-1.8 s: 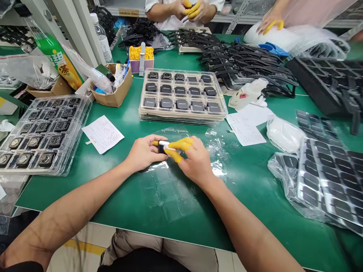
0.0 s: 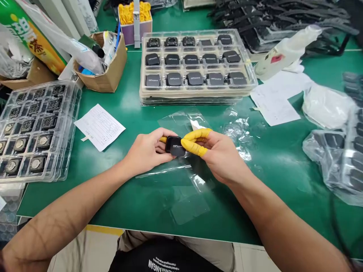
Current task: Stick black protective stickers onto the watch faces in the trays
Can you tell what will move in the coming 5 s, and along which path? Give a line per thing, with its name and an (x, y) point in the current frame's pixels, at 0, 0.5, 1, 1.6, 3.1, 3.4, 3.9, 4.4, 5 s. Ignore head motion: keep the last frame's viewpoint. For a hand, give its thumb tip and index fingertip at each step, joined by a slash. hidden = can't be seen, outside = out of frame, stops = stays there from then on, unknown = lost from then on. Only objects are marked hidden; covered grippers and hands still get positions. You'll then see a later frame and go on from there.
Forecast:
black smartwatch body: (172, 144) (174, 147) (173, 146) (175, 145) (206, 40) stops
black smartwatch body: (189, 42) (189, 42) (189, 42) (189, 42) (176, 115) (180, 152) (167, 141) (161, 146) (161, 142)
small white wiping cloth: (200, 129) (200, 129) (200, 129) (200, 129) (200, 129) (199, 130) (199, 131) (162, 145) (164, 135)
left hand: (179, 159)/(177, 140) (180, 160)/(176, 141) (181, 161)/(177, 141) (186, 165)/(177, 140) (199, 111)/(180, 112) (194, 157)/(183, 144) (180, 156)/(172, 131) (175, 159)/(169, 139) (176, 159)/(167, 142)
right hand: (177, 146)/(184, 141) (175, 144)/(181, 141) (175, 143)/(180, 141) (168, 148)/(174, 132) unknown

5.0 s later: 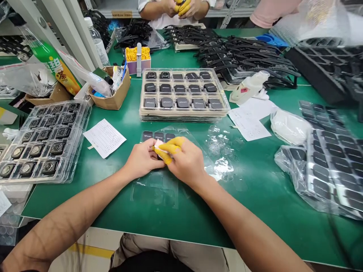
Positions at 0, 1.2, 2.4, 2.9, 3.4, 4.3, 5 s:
black smartwatch body: (157, 150) (145, 131) (146, 132) (146, 133) (146, 134) (145, 132) (140, 131)
small white wiping cloth: (159, 144) (206, 134) stops
clear sticker backing sheet: (157, 178) (152, 165) (155, 178) (155, 178) (155, 177) (157, 177) (154, 174)
black protective sticker: (170, 138) (168, 140) (169, 144) (170, 146) (169, 144) (170, 145) (173, 150)
left hand: (169, 166)/(163, 151) (157, 140)/(145, 124) (160, 141)/(147, 124) (159, 140)/(145, 124) (161, 141)/(146, 126) (159, 139)/(144, 124) (149, 136)/(139, 122)
right hand: (169, 146)/(168, 148) (169, 139)/(173, 134) (169, 143)/(179, 133) (176, 138)/(176, 134) (168, 140)/(173, 138) (174, 140)/(173, 141) (174, 147)/(173, 148)

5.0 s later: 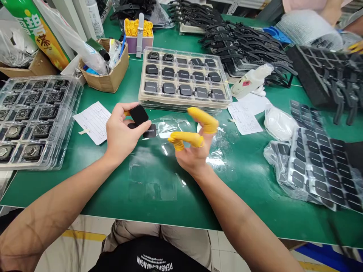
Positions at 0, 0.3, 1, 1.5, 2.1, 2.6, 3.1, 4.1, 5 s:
black smartwatch body: (139, 116) (155, 130) (165, 145) (165, 145) (165, 145) (161, 146) (169, 113) (183, 59) (183, 59)
black smartwatch body: (168, 57) (168, 57) (168, 57) (168, 57) (168, 57) (168, 57) (166, 82) (160, 144) (157, 140)
small white wiping cloth: (204, 126) (204, 126) (204, 126) (204, 126) (204, 126) (204, 126) (204, 126) (204, 126) (163, 136)
black protective sticker: (173, 138) (175, 140) (167, 144) (166, 145) (166, 145) (161, 146) hidden hidden hidden
left hand: (148, 123)/(138, 106) (162, 142)/(158, 122) (169, 158)/(170, 138) (170, 158)/(170, 139) (171, 159)/(169, 140) (172, 160)/(164, 139) unknown
right hand: (176, 135)/(174, 135) (179, 136)/(180, 133) (167, 143)/(172, 140) (166, 142)/(171, 140) (161, 137)/(168, 146) (164, 140)/(167, 144) (162, 147)/(160, 152) (182, 146)/(178, 149) (163, 139)/(160, 138)

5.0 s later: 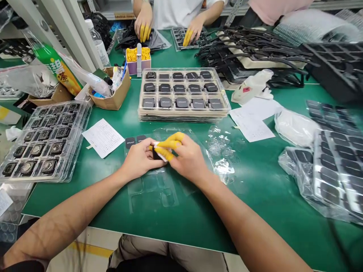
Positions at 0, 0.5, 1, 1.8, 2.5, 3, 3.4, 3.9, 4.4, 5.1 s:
black smartwatch body: (158, 153) (153, 154) (147, 139) (137, 127) (165, 156) (165, 158) (164, 157) (165, 157) (164, 157) (160, 154)
small white wiping cloth: (159, 150) (153, 151) (199, 142) stops
clear sticker backing sheet: (150, 181) (150, 181) (152, 179) (155, 175) (150, 167) stops
black protective sticker: (141, 139) (141, 139) (145, 138) (151, 137) (162, 156) (161, 157) (162, 157) (162, 157) (162, 157) (162, 154)
left hand: (167, 166)/(162, 149) (169, 166)/(166, 149) (157, 147)/(147, 128) (145, 136)/(141, 125) (168, 167)/(169, 150) (167, 168)/(169, 150) (167, 168)/(169, 150) (167, 168)/(169, 151) (167, 167)/(168, 150) (171, 169)/(166, 149)
right hand: (161, 153)/(158, 151) (168, 149)/(165, 148) unknown

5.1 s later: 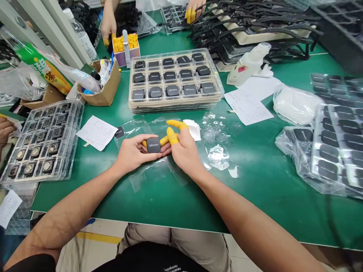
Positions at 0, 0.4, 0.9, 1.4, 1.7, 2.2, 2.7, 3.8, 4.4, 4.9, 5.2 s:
black smartwatch body: (153, 145) (127, 116) (153, 64) stops
black smartwatch body: (140, 65) (140, 65) (137, 62) (151, 114) (153, 147) (153, 146) (151, 140) (170, 161) (139, 130) (145, 134) (145, 134)
clear sticker backing sheet: (145, 157) (145, 157) (145, 157) (145, 157) (145, 157) (145, 157) (145, 157) (145, 157) (160, 170) (161, 174) (160, 174)
black protective sticker: (153, 145) (129, 116) hidden hidden hidden hidden hidden hidden hidden hidden hidden
black protective sticker: (119, 132) (119, 132) (119, 132) (119, 132) (119, 132) (119, 132) (119, 132) (119, 132) (147, 137) (154, 140) (155, 138)
left hand: (163, 158)/(158, 139) (151, 122)/(141, 104) (151, 64)/(144, 60) (154, 98)/(152, 103) (161, 154)/(153, 131) (161, 158)/(154, 140) (158, 153)/(150, 136) (173, 174)/(168, 154) (143, 138)/(136, 127) (152, 145)/(141, 127) (153, 145)/(141, 128)
right hand: (157, 134)/(161, 128) (154, 146)/(150, 143) (150, 156)/(147, 157) (171, 133)/(161, 122) (158, 143)/(152, 139) (160, 141)/(160, 145) (186, 128)/(186, 129) (175, 129)/(175, 121) (160, 142)/(154, 138) (154, 141)/(162, 130) (155, 139)/(162, 130)

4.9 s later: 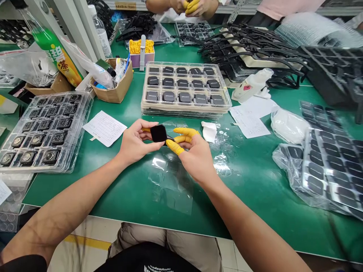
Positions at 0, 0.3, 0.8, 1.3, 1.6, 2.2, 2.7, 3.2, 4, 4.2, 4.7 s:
black smartwatch body: (158, 134) (159, 133) (153, 127) (147, 125) (168, 146) (167, 148) (168, 148) (168, 148) (168, 147) (168, 150) (159, 62)
clear sticker backing sheet: (172, 175) (172, 175) (177, 166) stops
black protective sticker: (168, 141) (171, 139) (164, 143) (186, 151) (170, 147) (167, 147) (167, 147) (167, 148) (168, 146) (168, 150) (157, 62)
left hand: (167, 145)/(155, 127) (168, 145)/(155, 127) (162, 137)/(154, 125) (153, 135)/(145, 121) (170, 159)/(168, 141) (169, 160)/(168, 142) (170, 160)/(168, 143) (170, 160)/(168, 142) (173, 161)/(168, 143) (173, 163)/(168, 145) (163, 73)/(158, 61)
right hand: (167, 142)/(174, 132) (169, 140)/(176, 132) (176, 144)/(168, 142) (189, 147)/(190, 145) (171, 144)/(177, 143) (167, 146)/(174, 144) (166, 147)/(175, 144) (167, 145)/(175, 144) (165, 146)/(174, 135) (170, 135)/(175, 132) (169, 144)/(168, 149)

